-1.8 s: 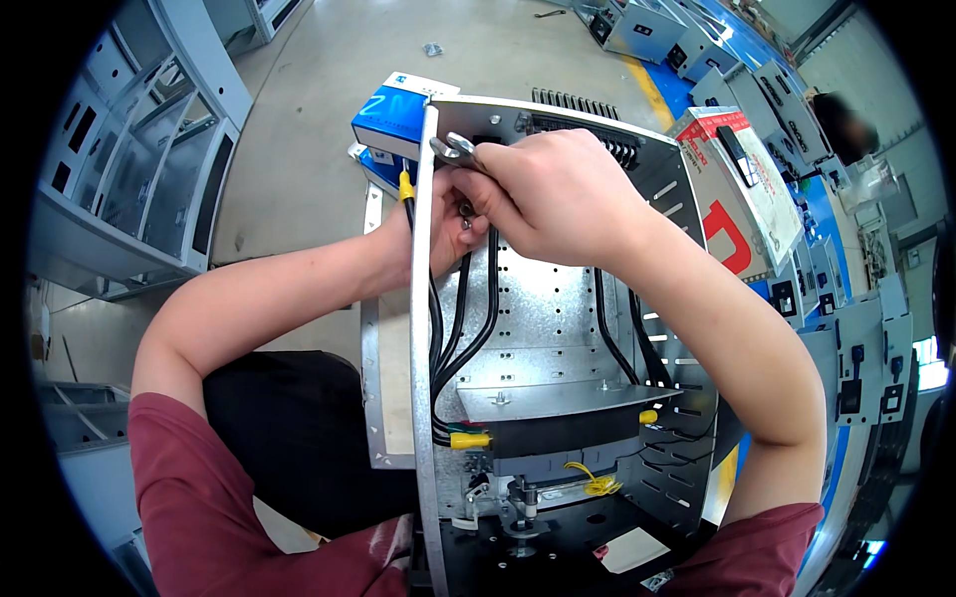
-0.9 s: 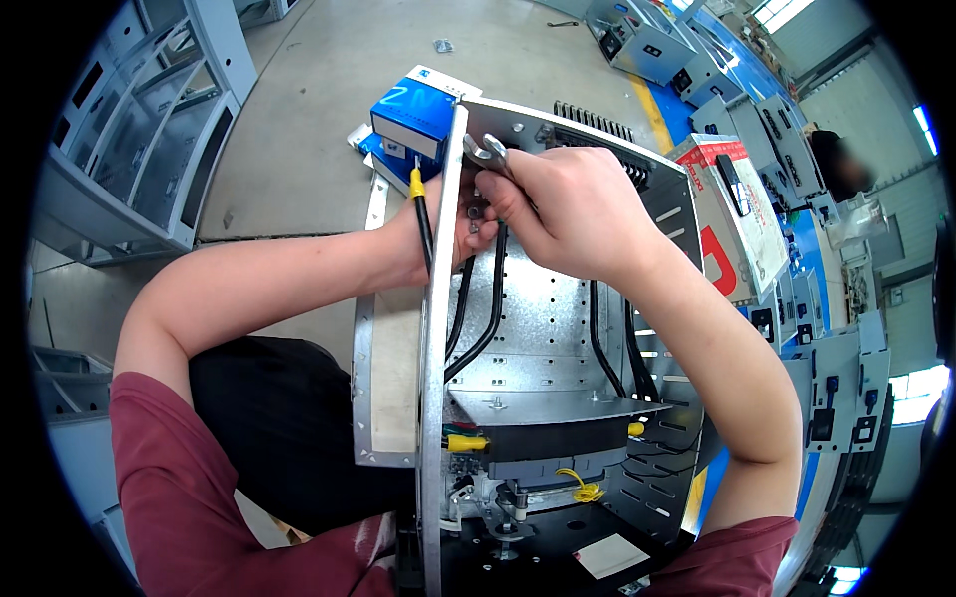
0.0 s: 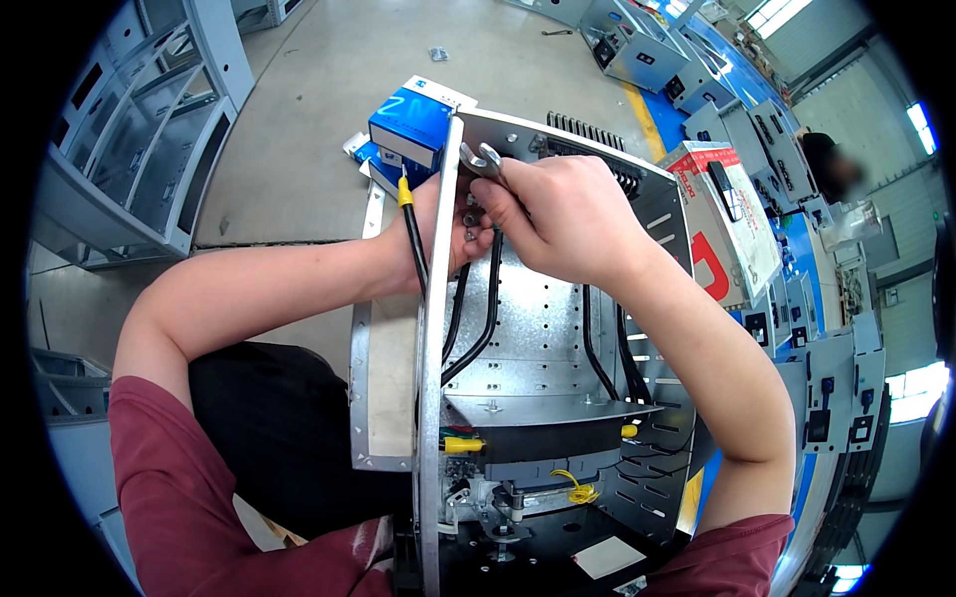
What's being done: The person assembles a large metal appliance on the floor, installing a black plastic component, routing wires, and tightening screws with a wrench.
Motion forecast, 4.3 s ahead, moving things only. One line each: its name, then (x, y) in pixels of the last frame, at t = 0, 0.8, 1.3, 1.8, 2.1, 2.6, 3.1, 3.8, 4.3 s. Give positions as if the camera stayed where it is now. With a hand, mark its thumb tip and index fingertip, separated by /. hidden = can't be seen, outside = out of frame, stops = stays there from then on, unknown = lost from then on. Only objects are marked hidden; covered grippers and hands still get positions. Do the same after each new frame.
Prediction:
left hand: (477, 175)/(487, 196) (477, 178)/(485, 197) (473, 176)/(485, 192) (465, 171)/(488, 196) (465, 174)/(484, 201) (470, 175)/(482, 193) (482, 195)/(493, 203) (480, 189)/(484, 199) (471, 188)/(472, 200)

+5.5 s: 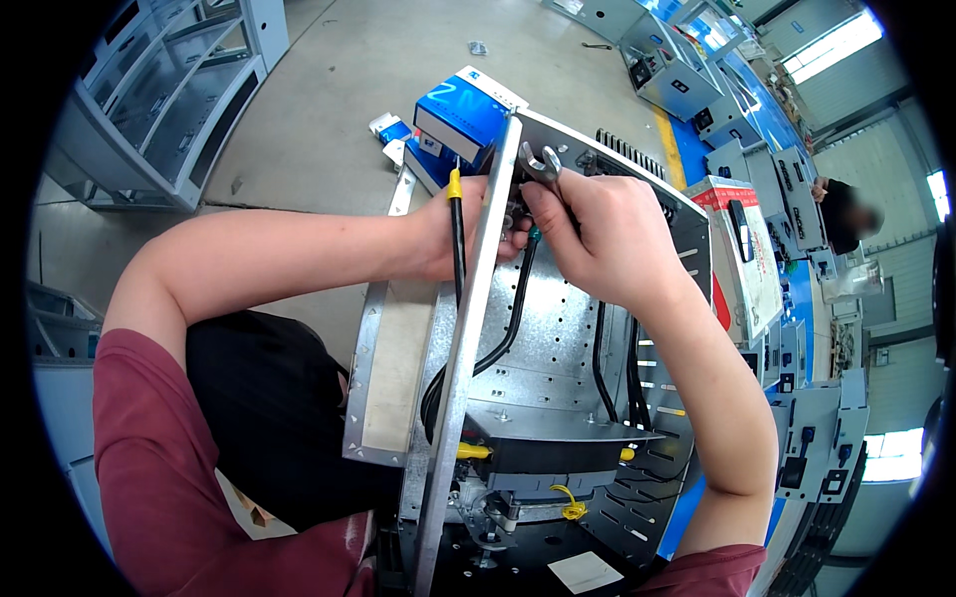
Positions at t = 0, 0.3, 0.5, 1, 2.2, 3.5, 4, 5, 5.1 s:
pair of steel open-end wrenches: (548, 172) (549, 171) (544, 170) (556, 158) (536, 246) (529, 235) (535, 292) hidden hidden
handful of metal nuts and washers: (508, 227) (503, 226) (495, 226) hidden (499, 231) (483, 227) (406, 235) hidden hidden
left hand: (516, 182)/(530, 197) (516, 183)/(524, 200) (511, 183)/(514, 199) (506, 190)/(506, 202) (515, 190)/(537, 210) (496, 193)/(515, 216) (450, 216)/(462, 232) (490, 222)/(487, 235) (495, 222)/(492, 235)
right hand: (536, 198)/(556, 214) (538, 200)/(556, 212) (534, 200)/(553, 211) (539, 189)/(553, 204) (517, 255)/(522, 211) (513, 246)/(525, 237) (542, 312)/(563, 318) (505, 218)/(499, 220) (507, 215)/(499, 218)

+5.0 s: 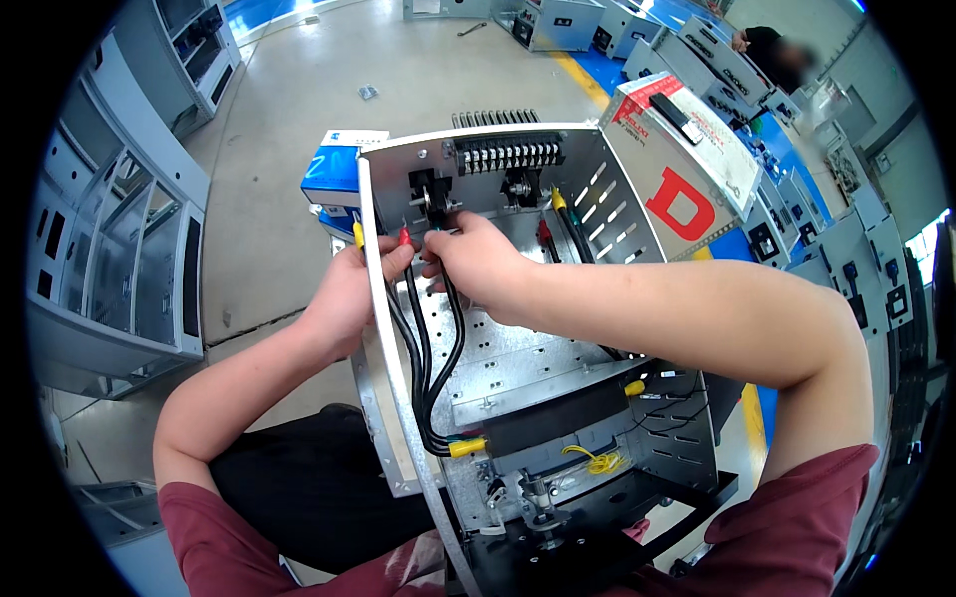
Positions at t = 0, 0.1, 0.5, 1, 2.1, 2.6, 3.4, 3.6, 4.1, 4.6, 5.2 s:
left hand: (411, 245)/(421, 256) (414, 244)/(425, 254) (419, 239)/(434, 253) (425, 258)/(429, 261) (434, 253)/(437, 259) (414, 234)/(422, 261) (409, 239)/(409, 257) (413, 242)/(411, 260) (426, 238)/(426, 249) (363, 269)/(398, 250) (380, 270)/(398, 244)
right hand: (426, 235)/(428, 237) (426, 231)/(426, 236) (433, 222)/(429, 233) (436, 223)/(434, 235) (431, 222)/(430, 238) (438, 235)/(438, 248) (436, 225)/(431, 229) (435, 218)/(430, 230) (418, 235)/(436, 231) (410, 236)/(428, 238) (418, 233)/(431, 239)

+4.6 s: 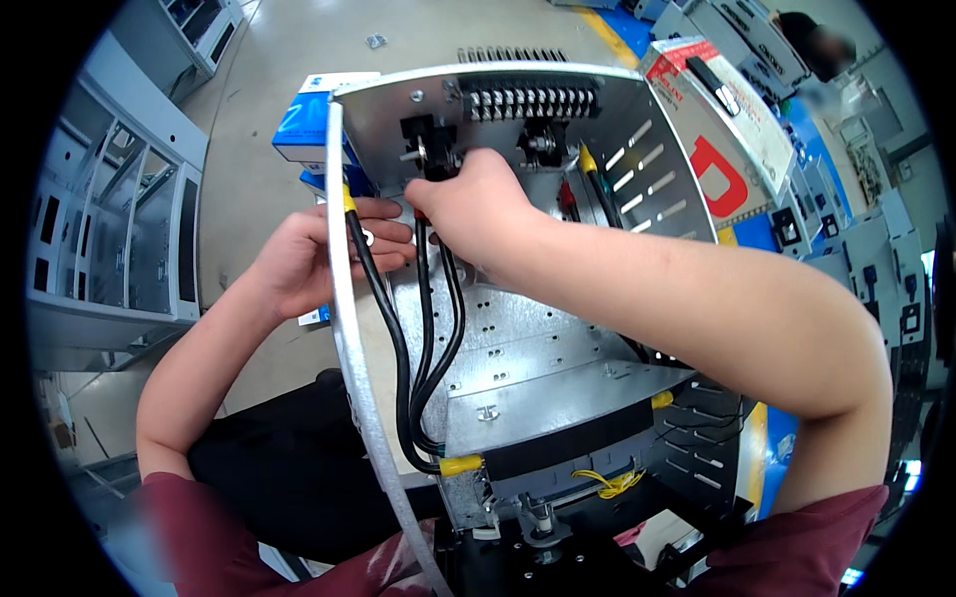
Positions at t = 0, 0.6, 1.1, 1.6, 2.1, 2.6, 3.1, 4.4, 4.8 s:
handful of metal nuts and washers: (366, 239) (373, 239) (380, 233) (392, 211) (407, 179) hidden hidden (372, 214) hidden
left hand: (350, 236)/(394, 211) (370, 237)/(395, 203) (376, 226)/(392, 204) (392, 203)/(402, 203) (405, 177)/(408, 182) (414, 171)/(401, 193) (411, 175)/(399, 197) (384, 204)/(398, 200) (392, 187)/(397, 204)

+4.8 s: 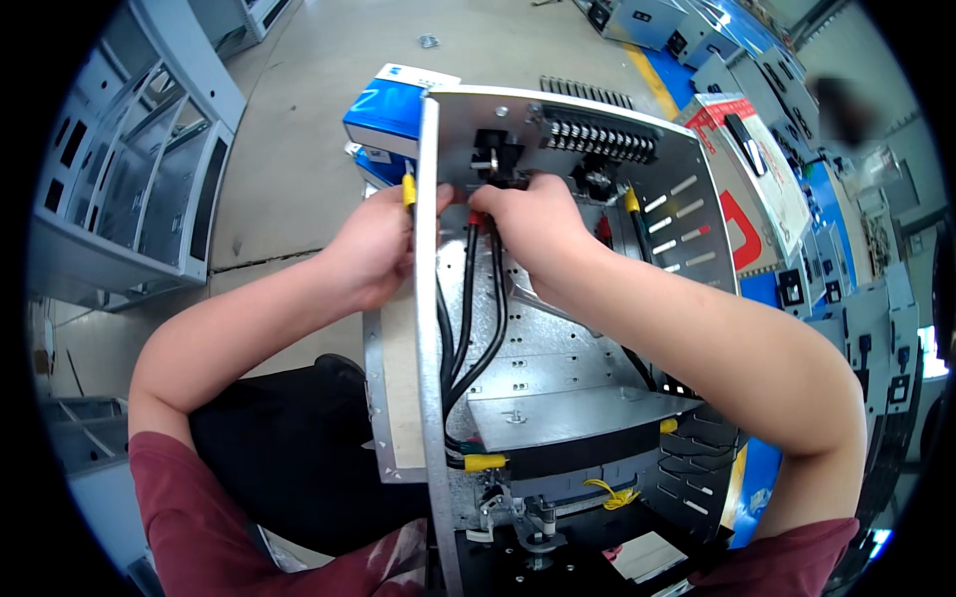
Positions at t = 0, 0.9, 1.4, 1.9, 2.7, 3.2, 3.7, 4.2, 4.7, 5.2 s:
handful of metal nuts and washers: hidden hidden hidden hidden hidden hidden (395, 260) (390, 247) (392, 236) hidden
left hand: (444, 190)/(445, 208) (458, 186)/(456, 200) (465, 183)/(463, 203) (465, 191)/(466, 210) (462, 189)/(457, 213) (473, 187)/(473, 211) (416, 233)/(443, 223) (393, 271)/(427, 217) (400, 252)/(424, 200) (425, 220)/(438, 204)

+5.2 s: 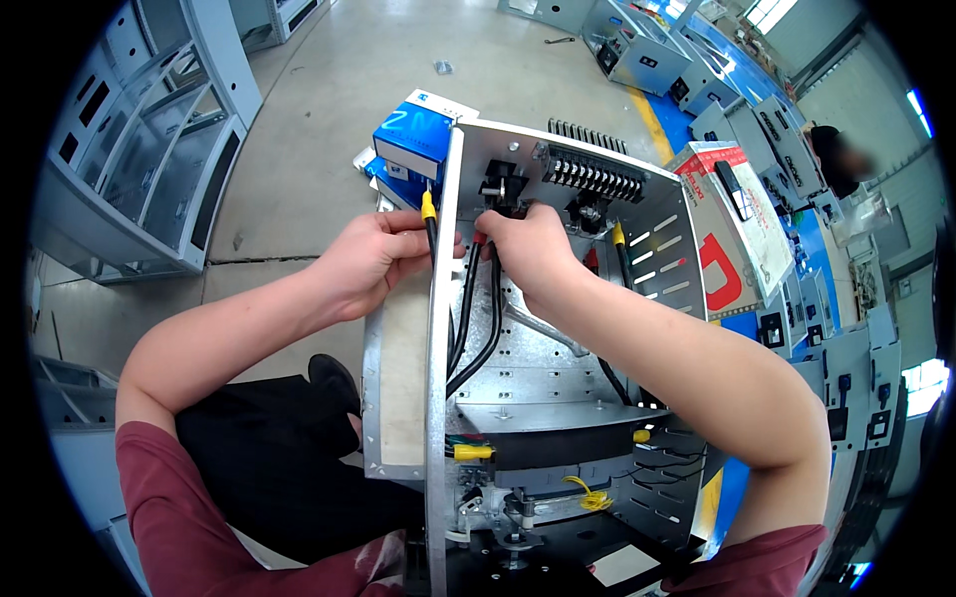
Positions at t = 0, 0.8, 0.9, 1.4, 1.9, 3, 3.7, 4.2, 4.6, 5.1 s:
left hand: (434, 235)/(446, 223) (461, 202)/(465, 217) (460, 200)/(465, 218) (470, 197)/(469, 214) (473, 189)/(480, 211) (474, 206)/(480, 218) (468, 209)/(481, 212) (470, 213)/(473, 223) stops

